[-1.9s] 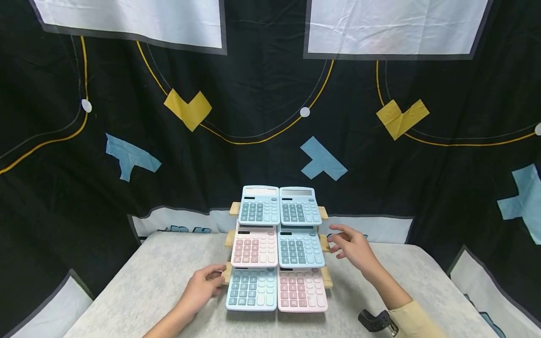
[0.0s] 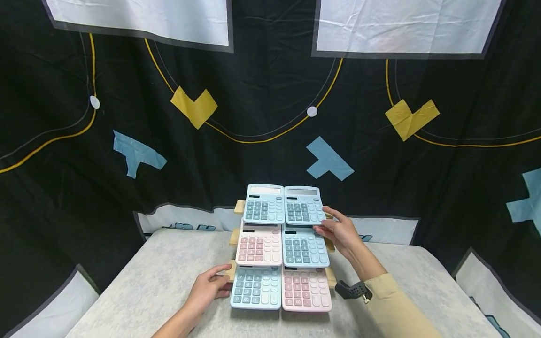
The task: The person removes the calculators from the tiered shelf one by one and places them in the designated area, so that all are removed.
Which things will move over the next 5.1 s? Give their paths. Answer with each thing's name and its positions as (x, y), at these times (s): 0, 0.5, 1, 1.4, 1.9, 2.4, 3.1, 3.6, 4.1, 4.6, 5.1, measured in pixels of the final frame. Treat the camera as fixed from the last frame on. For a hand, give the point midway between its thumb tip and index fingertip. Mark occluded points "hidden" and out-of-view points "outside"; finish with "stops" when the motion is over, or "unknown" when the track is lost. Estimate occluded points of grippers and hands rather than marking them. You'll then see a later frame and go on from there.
light blue calculator: (304, 206) (304, 206) (305, 204) (309, 203) (320, 203) (329, 205) (344, 208) (357, 214) (367, 221) (375, 231) (381, 240)
right hand: (316, 213) (316, 213) (317, 212) (321, 212) (332, 212) (342, 214) (358, 217) (370, 225) (379, 233) (388, 243) (394, 252)

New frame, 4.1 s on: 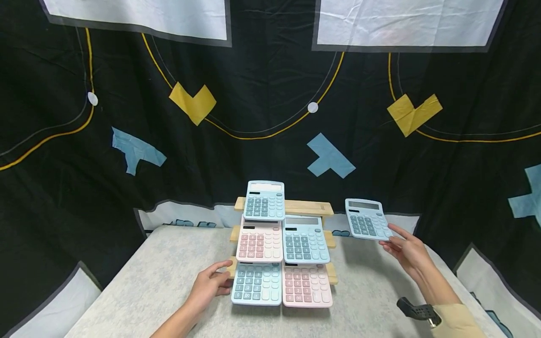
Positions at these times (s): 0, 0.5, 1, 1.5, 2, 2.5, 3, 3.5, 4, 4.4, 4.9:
light blue calculator: (368, 219) (376, 228) (383, 239) (386, 247) (387, 251) stops
right hand: (380, 230) (389, 240) (395, 249) (400, 257) (402, 261) (405, 263) (408, 265) (408, 254) (390, 242) (371, 231) (348, 222)

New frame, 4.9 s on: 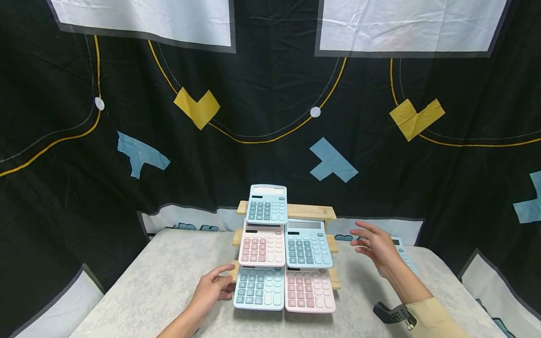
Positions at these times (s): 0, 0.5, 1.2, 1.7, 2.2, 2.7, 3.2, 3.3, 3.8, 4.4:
light blue calculator: (267, 205) (267, 205) (267, 205) (267, 205) (267, 205) (267, 205) (267, 204) (267, 205) (270, 205) (280, 202)
right hand: (351, 226) (329, 218) (305, 214) (291, 213) (281, 213) (277, 213) (277, 214) (277, 214) (281, 213) (291, 212)

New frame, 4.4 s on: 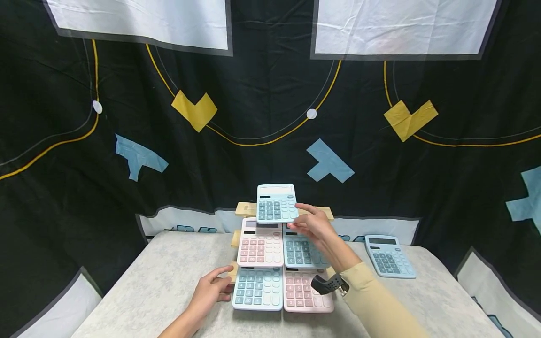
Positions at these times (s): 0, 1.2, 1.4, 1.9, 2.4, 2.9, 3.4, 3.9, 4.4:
light blue calculator: (277, 203) (312, 205) (320, 206) (335, 207) (348, 213) (358, 219) (358, 232) (357, 243) (355, 249)
right hand: (288, 212) (324, 214) (331, 214) (346, 218) (360, 222) (369, 231) (369, 243) (369, 254) (367, 260)

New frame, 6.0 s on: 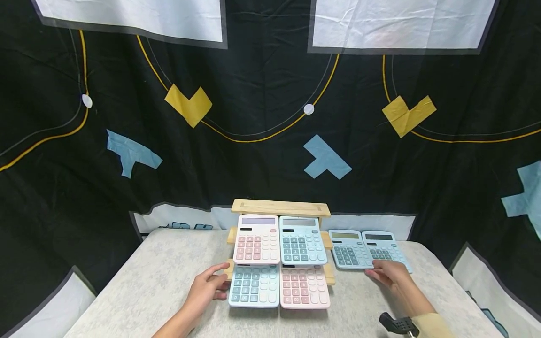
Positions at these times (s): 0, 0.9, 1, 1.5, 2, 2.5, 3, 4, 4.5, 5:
right hand: (369, 265) (362, 257) (358, 256) (347, 251) (332, 245) (319, 245) (314, 249) (314, 252) (317, 253) (324, 255)

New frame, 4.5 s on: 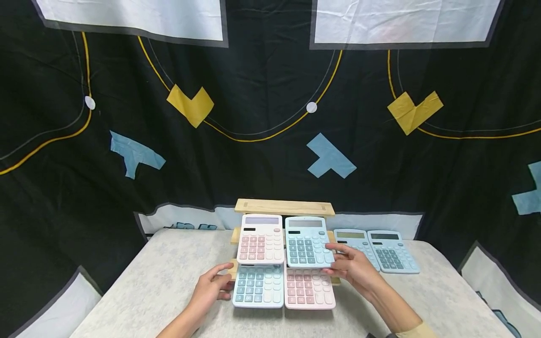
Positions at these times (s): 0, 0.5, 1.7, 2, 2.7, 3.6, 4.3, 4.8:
light blue calculator: (309, 242) (316, 243) (345, 251) (356, 255) (383, 267) (407, 279) (418, 288) (418, 288)
right hand: (322, 253) (329, 254) (360, 262) (371, 267) (399, 278) (421, 294) (436, 305) (438, 303)

